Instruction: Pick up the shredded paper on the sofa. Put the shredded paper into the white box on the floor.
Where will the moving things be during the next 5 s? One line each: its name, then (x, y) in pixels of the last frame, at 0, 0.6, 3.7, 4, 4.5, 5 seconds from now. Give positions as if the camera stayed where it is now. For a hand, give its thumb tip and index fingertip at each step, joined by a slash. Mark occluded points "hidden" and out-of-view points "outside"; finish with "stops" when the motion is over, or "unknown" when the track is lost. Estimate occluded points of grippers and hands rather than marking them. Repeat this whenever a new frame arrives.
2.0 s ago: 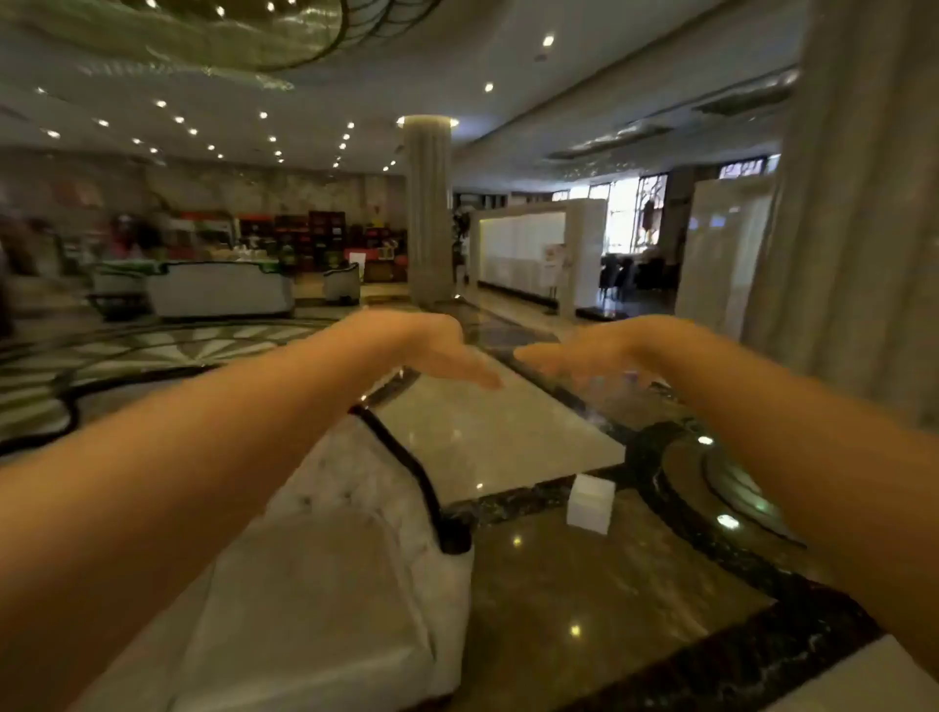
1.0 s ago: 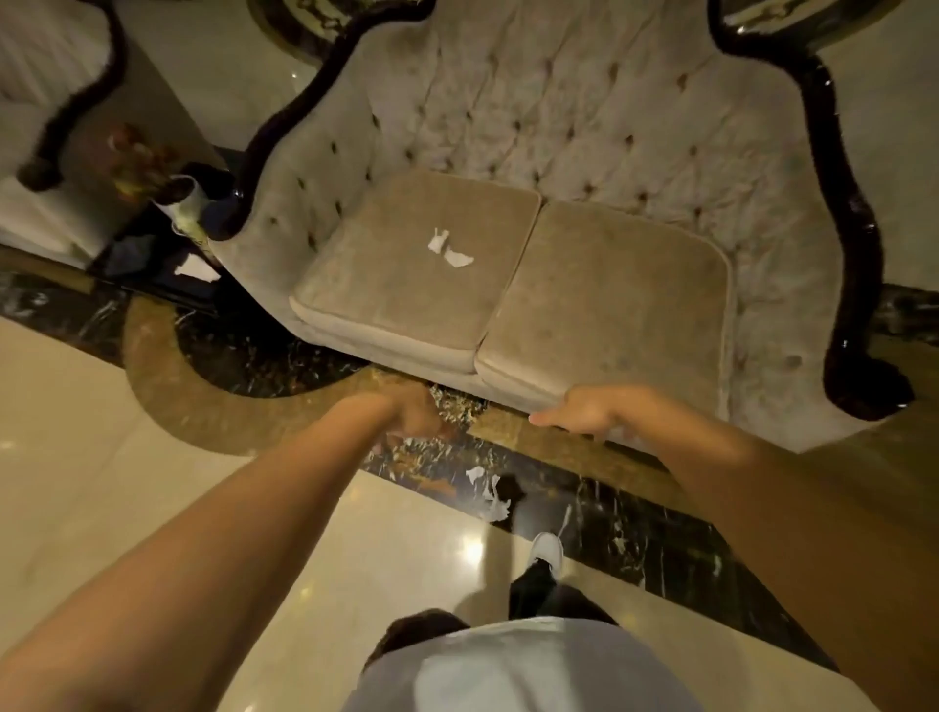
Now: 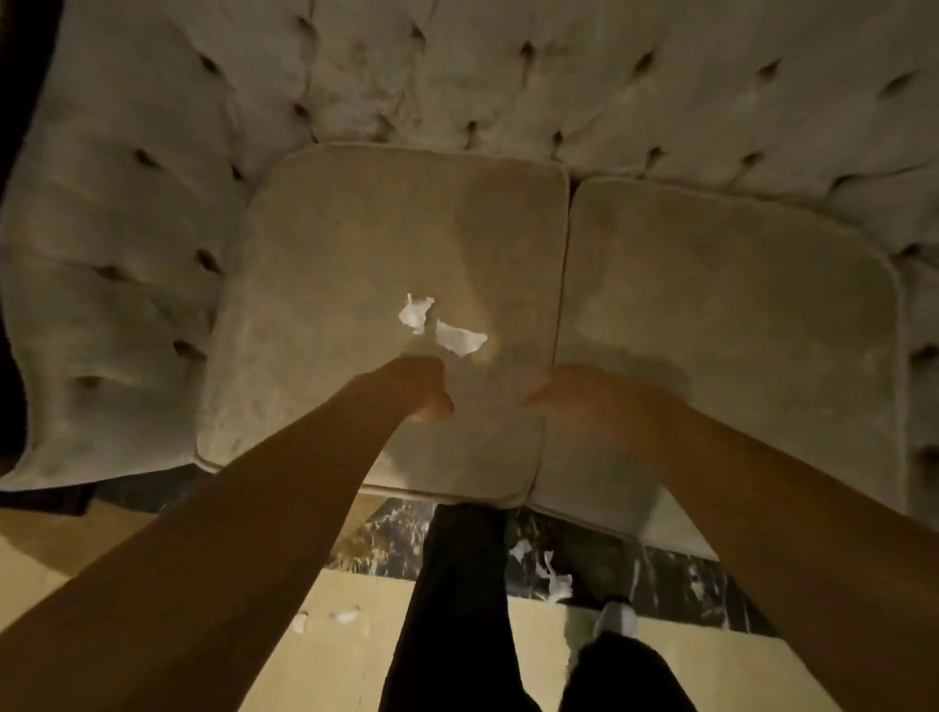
crumpled white paper scrap: (417, 311) (414, 308) hidden outside hidden hidden
flat white paper scrap: (461, 339) (450, 340) outside outside hidden hidden
left hand: (451, 401)/(441, 374) (427, 330)/(429, 323) outside outside outside outside
right hand: (531, 398)/(528, 386) (471, 336)/(461, 333) outside outside outside outside

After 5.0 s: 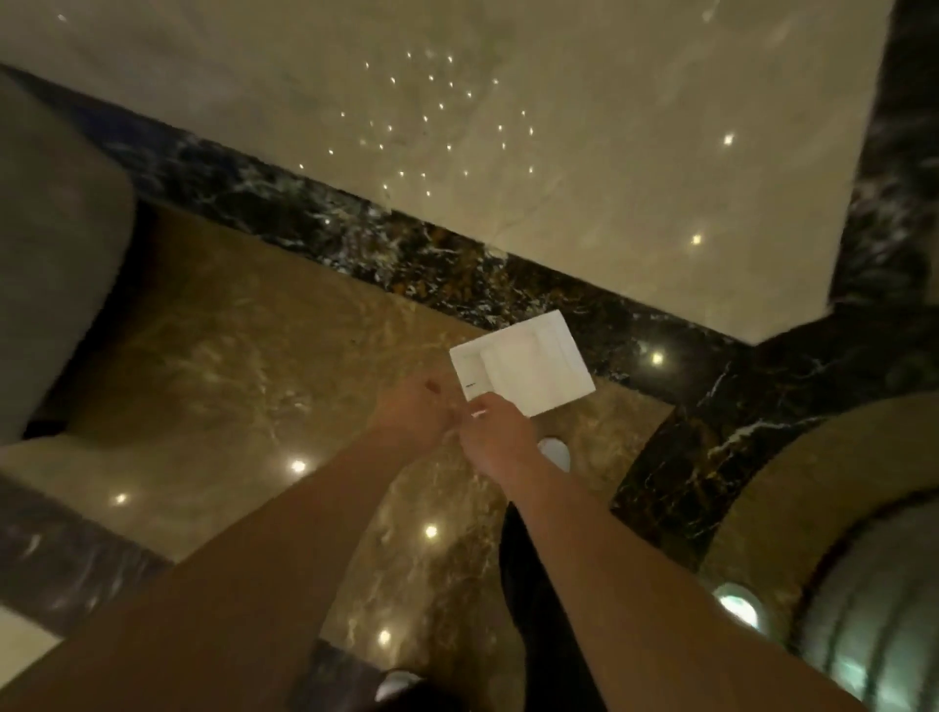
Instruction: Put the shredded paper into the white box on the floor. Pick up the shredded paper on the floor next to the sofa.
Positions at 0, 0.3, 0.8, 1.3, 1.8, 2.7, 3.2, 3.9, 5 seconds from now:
left hand: (449, 398)/(441, 391) outside outside outside outside outside outside outside outside
right hand: (465, 419)/(464, 421) outside outside outside outside outside outside outside outside

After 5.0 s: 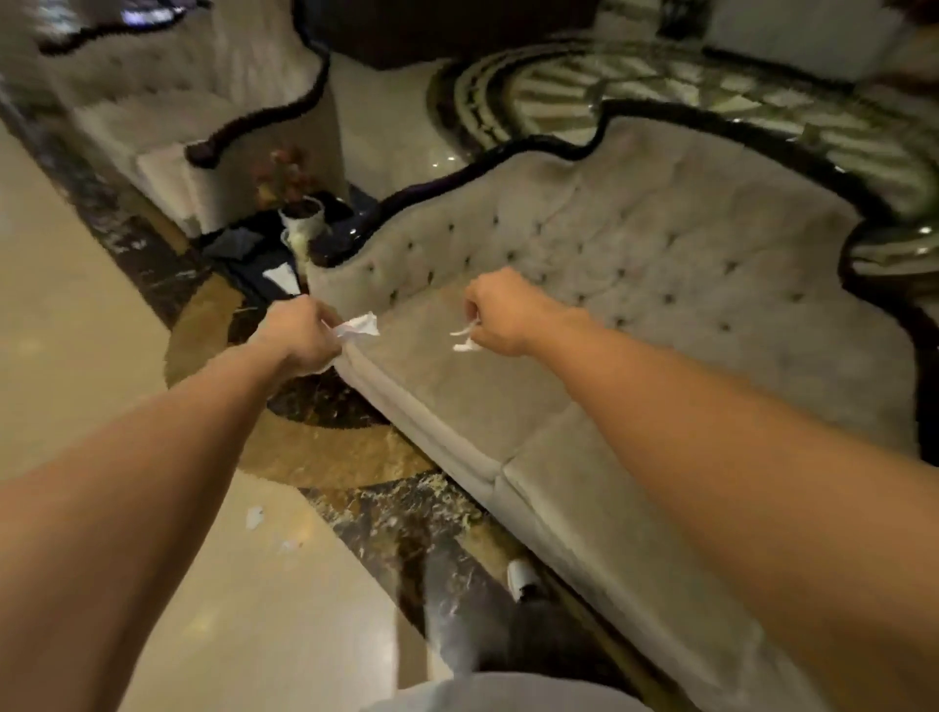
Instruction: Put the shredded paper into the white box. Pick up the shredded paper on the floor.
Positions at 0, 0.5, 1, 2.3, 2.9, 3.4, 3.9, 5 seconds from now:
long ragged white paper scrap: (355, 326) outside outside outside hidden hidden hidden hidden
small ragged white paper scrap: (467, 339) outside hidden outside hidden hidden hidden hidden
left hand: (340, 332)/(343, 332) outside outside outside outside outside outside outside
right hand: (477, 327)/(475, 324) outside unknown

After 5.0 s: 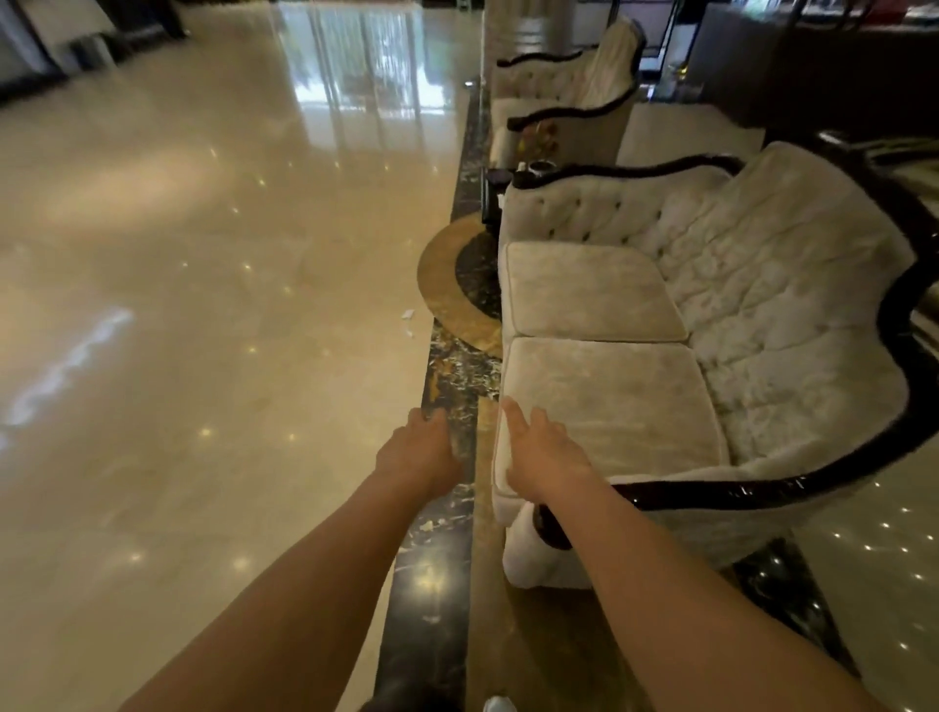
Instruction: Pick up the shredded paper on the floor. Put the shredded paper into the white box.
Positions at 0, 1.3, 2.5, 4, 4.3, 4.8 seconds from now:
squarish white paper scrap: (408, 313) (408, 313) (408, 313) (409, 182) (393, 162) (386, 175)
narrow white paper scrap: (409, 333) (409, 333) (409, 333) hidden (421, 175) (401, 194)
left hand: (463, 458)/(442, 422) (288, 238)/(287, 239) (393, 319)/(398, 317) (404, 184)/(406, 187) (391, 162)/(394, 166) (384, 177)/(381, 180)
right hand: (517, 456)/(504, 392) (329, 231)/(325, 219) (401, 333)/(411, 327) (434, 193)/(434, 194) (406, 174)/(409, 175) (382, 194)/(391, 190)

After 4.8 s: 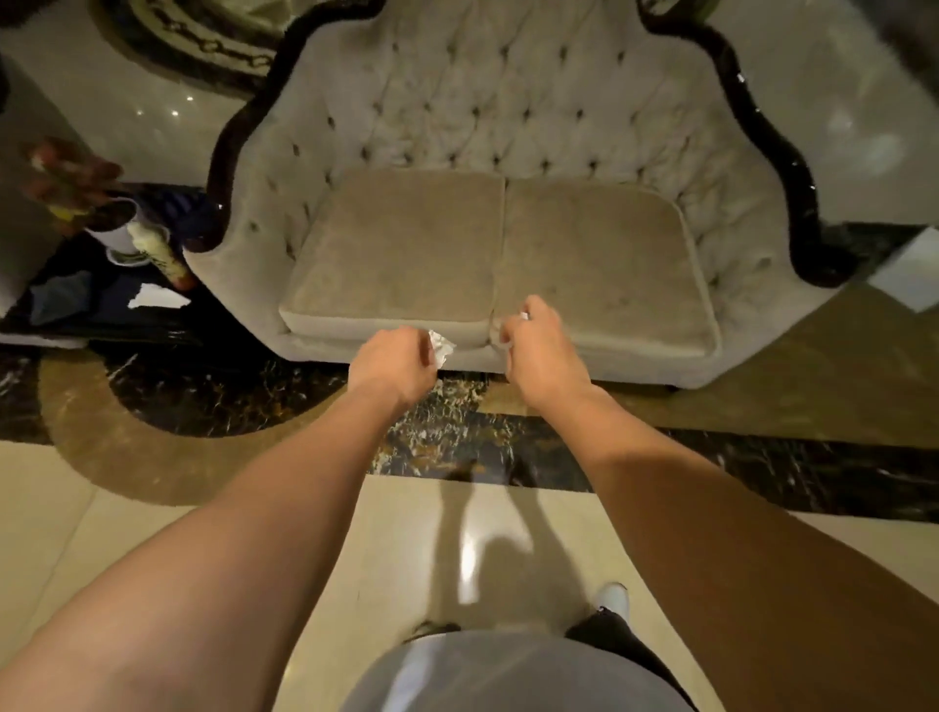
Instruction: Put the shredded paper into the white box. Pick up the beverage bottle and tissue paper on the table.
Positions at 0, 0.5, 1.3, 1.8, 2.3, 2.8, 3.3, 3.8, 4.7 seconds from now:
squarish white paper scrap: (439, 348) outside outside outside outside outside hidden hidden hidden
narrow white paper scrap: (524, 314) outside hidden hidden hidden hidden hidden hidden hidden
left hand: (429, 358)/(430, 369) outside outside outside outside outside outside outside outside
right hand: (517, 353)/(505, 335) outside outside outside outside outside outside outside outside

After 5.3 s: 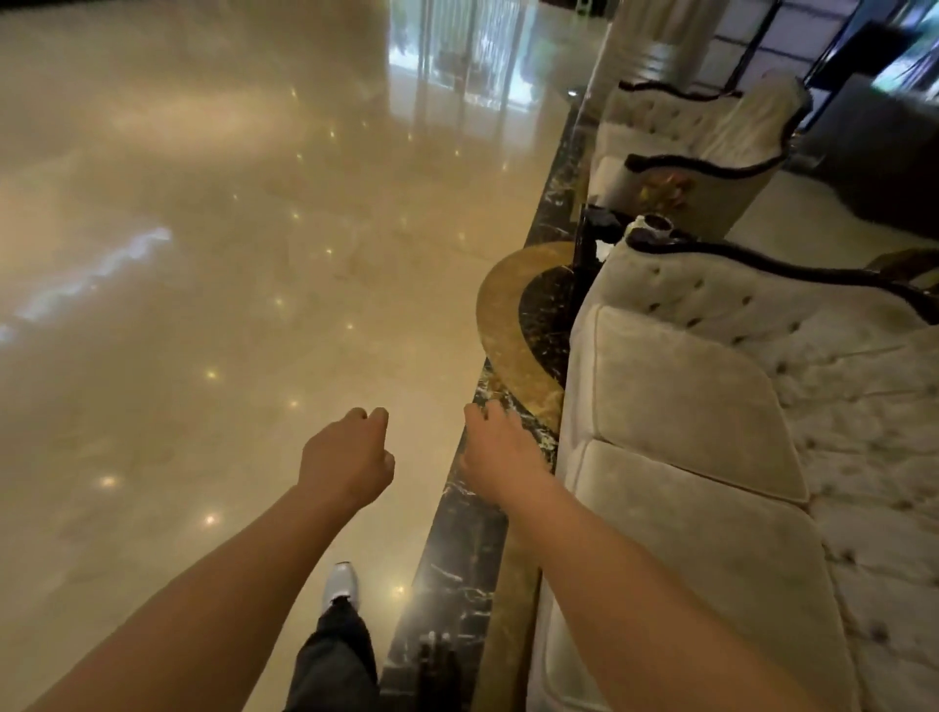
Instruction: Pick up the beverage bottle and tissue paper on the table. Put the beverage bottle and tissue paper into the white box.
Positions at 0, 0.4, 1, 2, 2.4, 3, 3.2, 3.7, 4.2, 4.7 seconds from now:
white tissue: (603, 251) (603, 251) (603, 251) (603, 251) (605, 250) (608, 249) (622, 230) (587, 215) (440, 184) (449, 306)
beverage bottle with cream label: (634, 229) (634, 229) (634, 229) (634, 229) (634, 229) (637, 214) (644, 188) (581, 150) (425, 136) (421, 225)
left hand: (386, 445)/(381, 427) (419, 222)/(413, 207) (500, 154)/(498, 145) (601, 190)/(609, 193) (602, 233)/(614, 237) (613, 221)/(618, 226) (631, 201)/(637, 205) (596, 179)/(601, 189) (468, 155)/(463, 159) (482, 269)/(477, 276)
right hand: (469, 446)/(471, 412) (442, 237)/(457, 206) (540, 157)/(551, 147) (616, 190)/(631, 195) (624, 229)/(647, 241) (625, 213)/(640, 223) (633, 189)/(649, 199) (571, 154)/(588, 166) (437, 144)/(414, 146) (432, 236)/(410, 235)

